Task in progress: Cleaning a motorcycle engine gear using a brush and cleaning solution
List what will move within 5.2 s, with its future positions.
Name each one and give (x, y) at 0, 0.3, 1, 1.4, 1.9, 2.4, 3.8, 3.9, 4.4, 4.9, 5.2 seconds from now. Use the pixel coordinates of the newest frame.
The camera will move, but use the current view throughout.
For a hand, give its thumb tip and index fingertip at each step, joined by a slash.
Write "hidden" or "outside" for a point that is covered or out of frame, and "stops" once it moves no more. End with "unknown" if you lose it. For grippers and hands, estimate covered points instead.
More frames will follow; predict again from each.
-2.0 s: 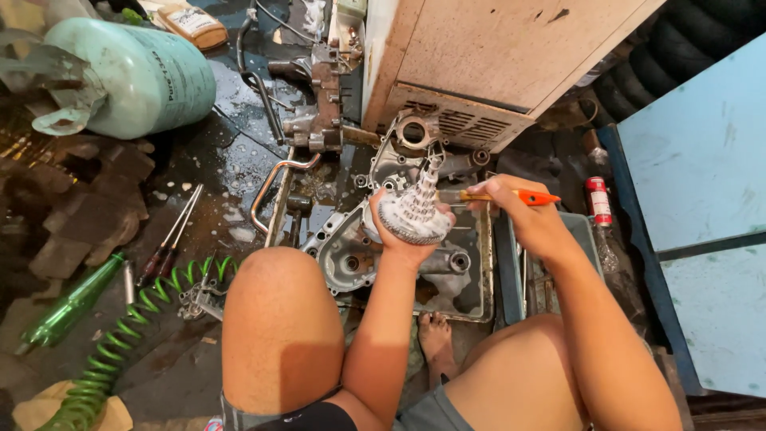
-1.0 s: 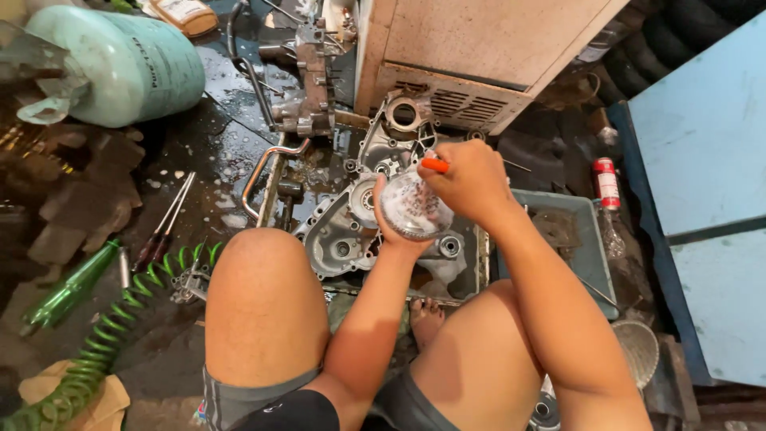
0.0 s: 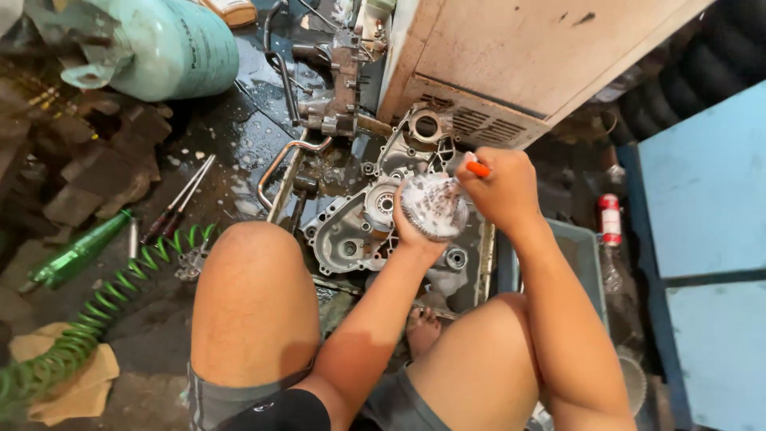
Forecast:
soapy metal gear shaft assembly: (436, 205) (458, 200) (444, 211) (415, 192) (403, 190) (406, 193) (414, 192) (414, 194) (418, 196) (420, 196) (424, 199)
paintbrush with orange handle: (468, 175) (480, 178) (477, 184) (482, 188) (442, 185) (428, 186) (479, 190) (475, 198) stops
left hand: (402, 181)/(433, 175) (424, 177)/(441, 177) (413, 172)/(450, 169) (380, 174)/(398, 178) (370, 173)/(381, 175) (373, 177)/(385, 181) (383, 169)/(402, 172) (384, 172)/(403, 175) (388, 170)/(406, 175) (392, 170)/(409, 176) (394, 170)/(411, 178)
right hand: (465, 162)/(485, 180) (480, 164)/(495, 185) (473, 168)/(489, 192) (490, 171)/(474, 189) (430, 186)/(420, 176) (414, 185)/(417, 183) (469, 186)/(455, 189) (466, 193)/(456, 200) (466, 199)/(474, 197) (466, 205)/(469, 213) (460, 203)/(462, 214)

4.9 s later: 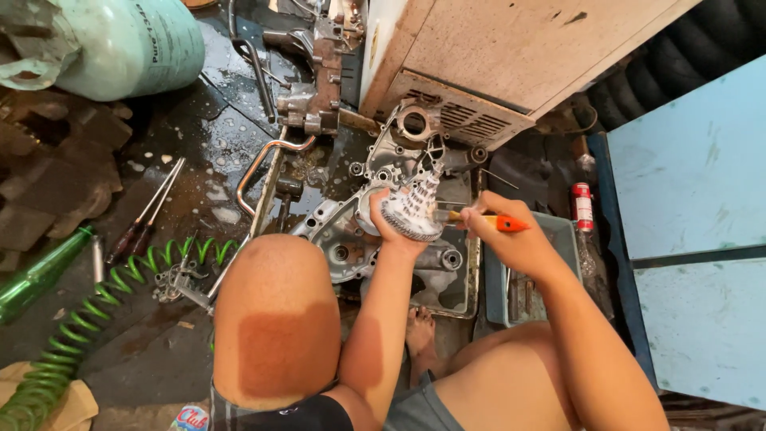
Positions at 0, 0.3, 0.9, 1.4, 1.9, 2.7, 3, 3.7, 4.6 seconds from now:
paintbrush with orange handle: (479, 220) (484, 219) (487, 215) (484, 222) (481, 225) (503, 215) (503, 214) (481, 213) (472, 235)
right hand: (469, 220)/(473, 229) (464, 220)/(466, 231) (473, 216)/(479, 217) (466, 217)/(474, 220) (468, 227)/(471, 235) (478, 210)/(473, 226) (487, 206)/(481, 220) (471, 207)/(466, 219) (455, 230)/(464, 241)

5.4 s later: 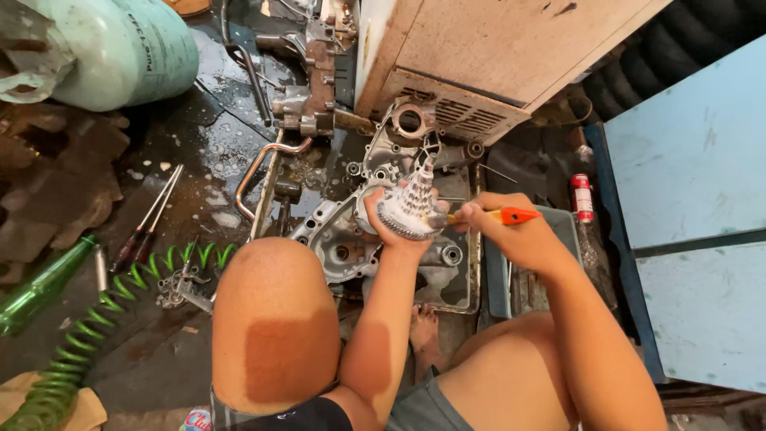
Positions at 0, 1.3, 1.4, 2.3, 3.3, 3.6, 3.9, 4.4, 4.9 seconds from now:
soapy metal gear shaft assembly: (410, 206) (429, 219) (432, 219) (421, 214) (407, 201) (415, 203) stops
paintbrush with orange handle: (482, 218) (493, 169) (481, 165) (490, 199) (481, 218) (485, 205) (479, 225) (488, 219) (489, 223)
left hand: (375, 186)/(401, 182) (399, 186)/(431, 186) (401, 185)/(431, 187) (390, 185)/(412, 186) (371, 180)/(388, 186) (379, 182)/(395, 189) stops
right hand: (466, 209)/(470, 231) (476, 158)/(474, 173) (471, 151)/(469, 168) (475, 191)/(473, 210) (464, 210)/(463, 216) (466, 196)/(460, 201) (456, 215)/(459, 232) (470, 206)/(454, 219) (466, 215)/(457, 234)

